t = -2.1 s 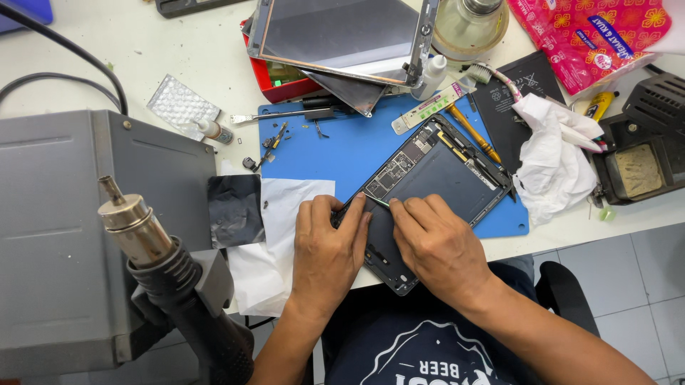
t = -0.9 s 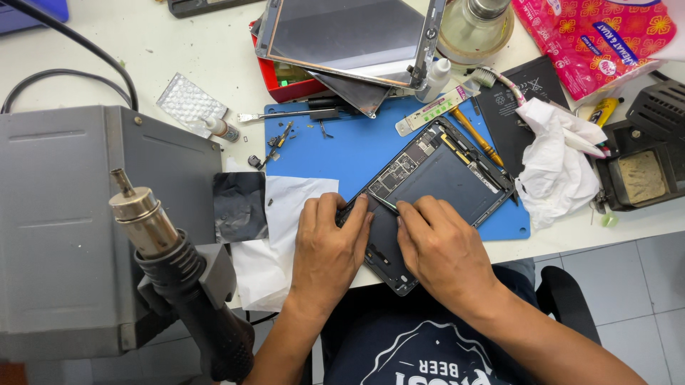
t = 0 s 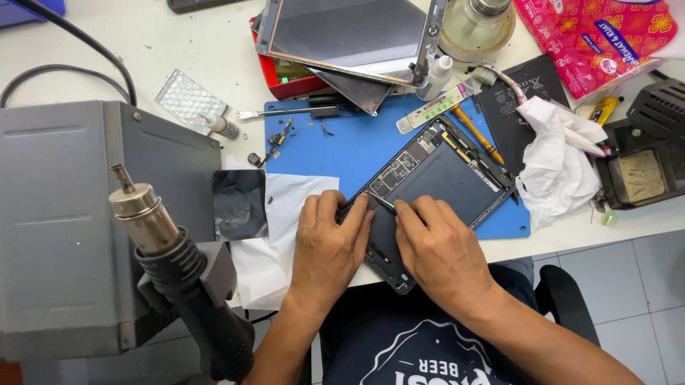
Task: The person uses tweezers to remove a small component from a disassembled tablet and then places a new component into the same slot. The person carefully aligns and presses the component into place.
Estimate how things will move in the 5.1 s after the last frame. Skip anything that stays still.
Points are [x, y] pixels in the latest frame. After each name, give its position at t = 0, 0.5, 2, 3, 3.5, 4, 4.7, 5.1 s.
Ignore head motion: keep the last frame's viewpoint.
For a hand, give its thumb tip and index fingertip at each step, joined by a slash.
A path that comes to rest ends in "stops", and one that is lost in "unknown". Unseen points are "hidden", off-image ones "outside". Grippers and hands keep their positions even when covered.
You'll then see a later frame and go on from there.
metal tweezers: [392, 205] [390, 207] [389, 204] [391, 205] [392, 205] [389, 204] [413, 201] [430, 213]
right hand: [400, 217]/[396, 205] [399, 218]/[397, 203] [400, 219]/[391, 207] [402, 217]/[396, 208] [401, 214]/[395, 204] [400, 212]/[393, 204] [421, 213]/[415, 196] [436, 221]/[427, 204]

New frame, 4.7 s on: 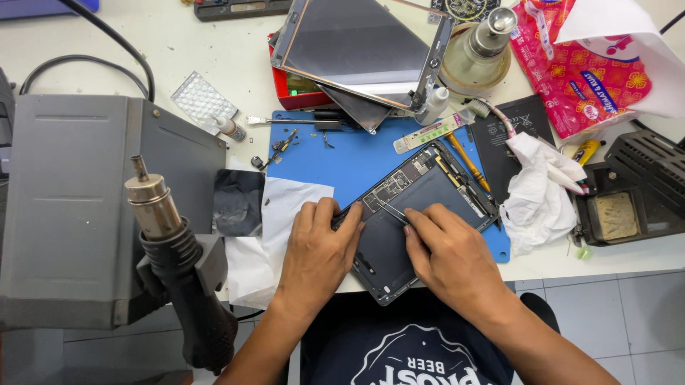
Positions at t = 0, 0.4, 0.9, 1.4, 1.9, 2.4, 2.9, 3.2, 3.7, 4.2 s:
metal tweezers: [402, 217] [417, 230] [418, 230] [418, 230] [388, 218] [382, 215] [382, 215] [383, 216] [386, 223] [387, 223]
right hand: [409, 229]/[405, 212] [423, 239]/[416, 221] [424, 238]/[417, 221] [424, 238]/[418, 220] [393, 225]/[389, 214] [390, 224]/[387, 215] [390, 224]/[386, 214] [389, 225]/[387, 215] [389, 227]/[384, 220] [388, 226]/[382, 220]

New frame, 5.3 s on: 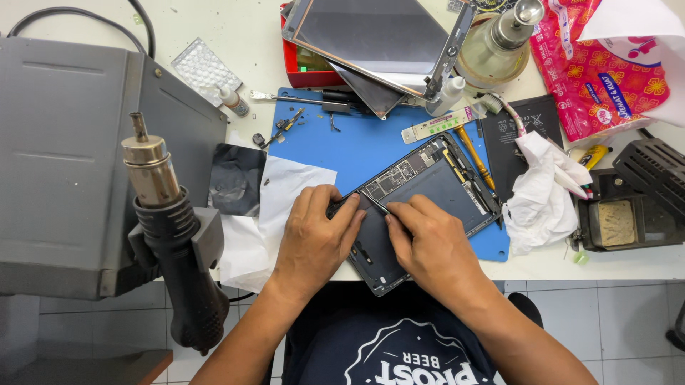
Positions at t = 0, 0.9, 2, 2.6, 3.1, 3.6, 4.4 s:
opened tablet chassis: [413, 213] [415, 213] [412, 212] [407, 212] [402, 201] [400, 202] [409, 198]
metal tweezers: [387, 213] [429, 213] [436, 218] [432, 213] [433, 207] [431, 211] [410, 212]
left hand: [361, 210]/[356, 199] [360, 212]/[363, 193] [347, 192]/[348, 186] [353, 186]/[352, 184] [348, 196]/[318, 183] [344, 211]/[318, 184] [333, 185]/[323, 162]
right hand: [391, 217]/[386, 210] [427, 217]/[422, 206] [430, 221]/[427, 210] [431, 214]/[429, 201] [431, 212]/[428, 195] [431, 216]/[428, 198] [421, 218]/[408, 204]

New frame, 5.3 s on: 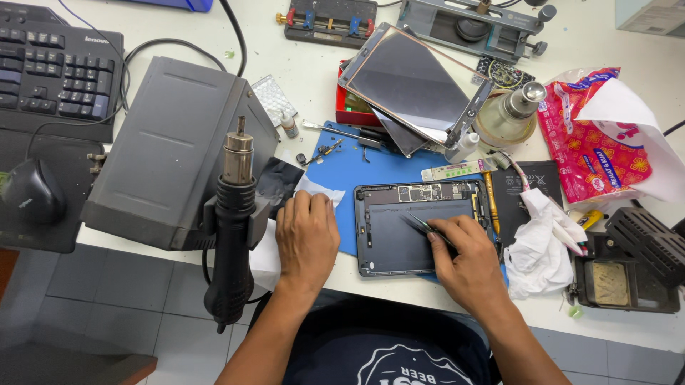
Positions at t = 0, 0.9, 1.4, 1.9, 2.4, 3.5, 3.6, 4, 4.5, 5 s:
metal tweezers: [432, 232] [424, 248] [454, 217] [451, 214] [380, 182] [389, 174] stops
black flex cable component: [321, 153] [321, 153] [321, 153] [321, 153] [321, 153] [321, 153] [321, 153] [325, 154] [343, 156] [357, 175]
left hand: [327, 202]/[326, 205] [370, 224]/[365, 228] [375, 224]/[375, 213] [375, 221]/[374, 212] [357, 215]/[357, 204] [347, 194]/[350, 188] [346, 194]/[349, 188] [341, 200]/[346, 191] [326, 187]/[328, 179] [330, 186]/[331, 173]
right hand: [434, 234]/[428, 224] [428, 258]/[426, 238] [461, 226]/[462, 217] [461, 225]/[460, 215] [399, 190]/[382, 181] [379, 158]/[374, 138] [378, 159]/[374, 138] [365, 157]/[355, 156] [374, 160]/[364, 156] [391, 170]/[383, 172]

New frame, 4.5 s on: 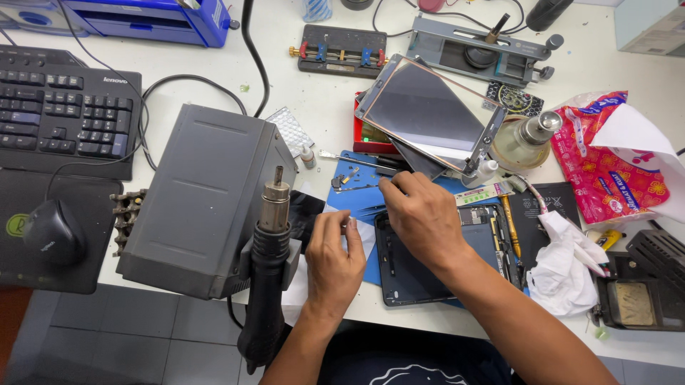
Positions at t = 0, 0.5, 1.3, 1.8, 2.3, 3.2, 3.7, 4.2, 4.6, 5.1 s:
black flex cable component: [362, 187] [379, 207] [402, 222] [411, 237] [410, 247] [394, 264] [393, 262] [399, 263] [397, 260] [394, 258]
left hand: [348, 221]/[349, 211] [352, 220]/[352, 206] [375, 235]/[379, 227] [391, 248]/[392, 245] [396, 269]/[397, 267] [373, 260]/[376, 252] [381, 268]/[382, 260] [383, 276]/[386, 262] [389, 306]/[387, 262] [389, 302]/[388, 258]
right hand: [393, 190]/[383, 187] [412, 201]/[404, 204] [426, 222]/[428, 222] [434, 230]/[436, 222] [405, 264]/[400, 237] [406, 283]/[404, 274] [404, 286]/[403, 275] [409, 287]/[406, 272] [405, 284]/[405, 269] [402, 280]/[401, 276]

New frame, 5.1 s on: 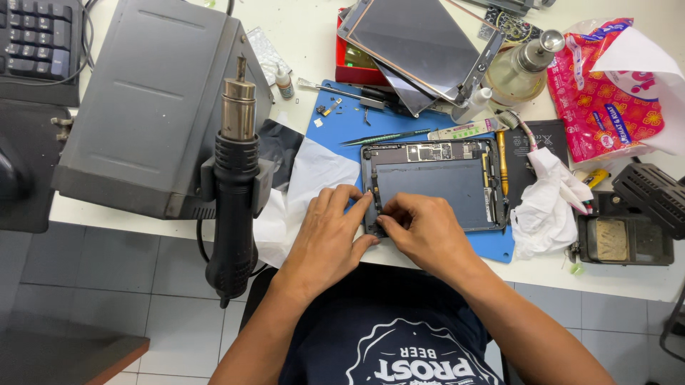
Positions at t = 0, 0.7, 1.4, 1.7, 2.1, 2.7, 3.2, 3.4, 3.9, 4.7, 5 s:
left hand: [371, 240]/[371, 196] [370, 240]/[370, 196] [369, 240]/[368, 205] [371, 240]/[368, 206] [370, 240]/[368, 206] [369, 240]/[369, 204] [371, 239]/[369, 205] [369, 239]/[369, 203] [370, 238]/[369, 207] [372, 230]/[378, 221] [362, 227]/[379, 220]
right hand: [385, 219]/[384, 216] [387, 225]/[381, 225] [388, 221]/[385, 214] [385, 222]/[383, 208] [383, 220]/[381, 208] [385, 221]/[381, 214] [378, 220]/[380, 219] [384, 221]/[381, 221] [379, 241]/[373, 233] [384, 237]/[376, 231] [388, 237]/[381, 229]

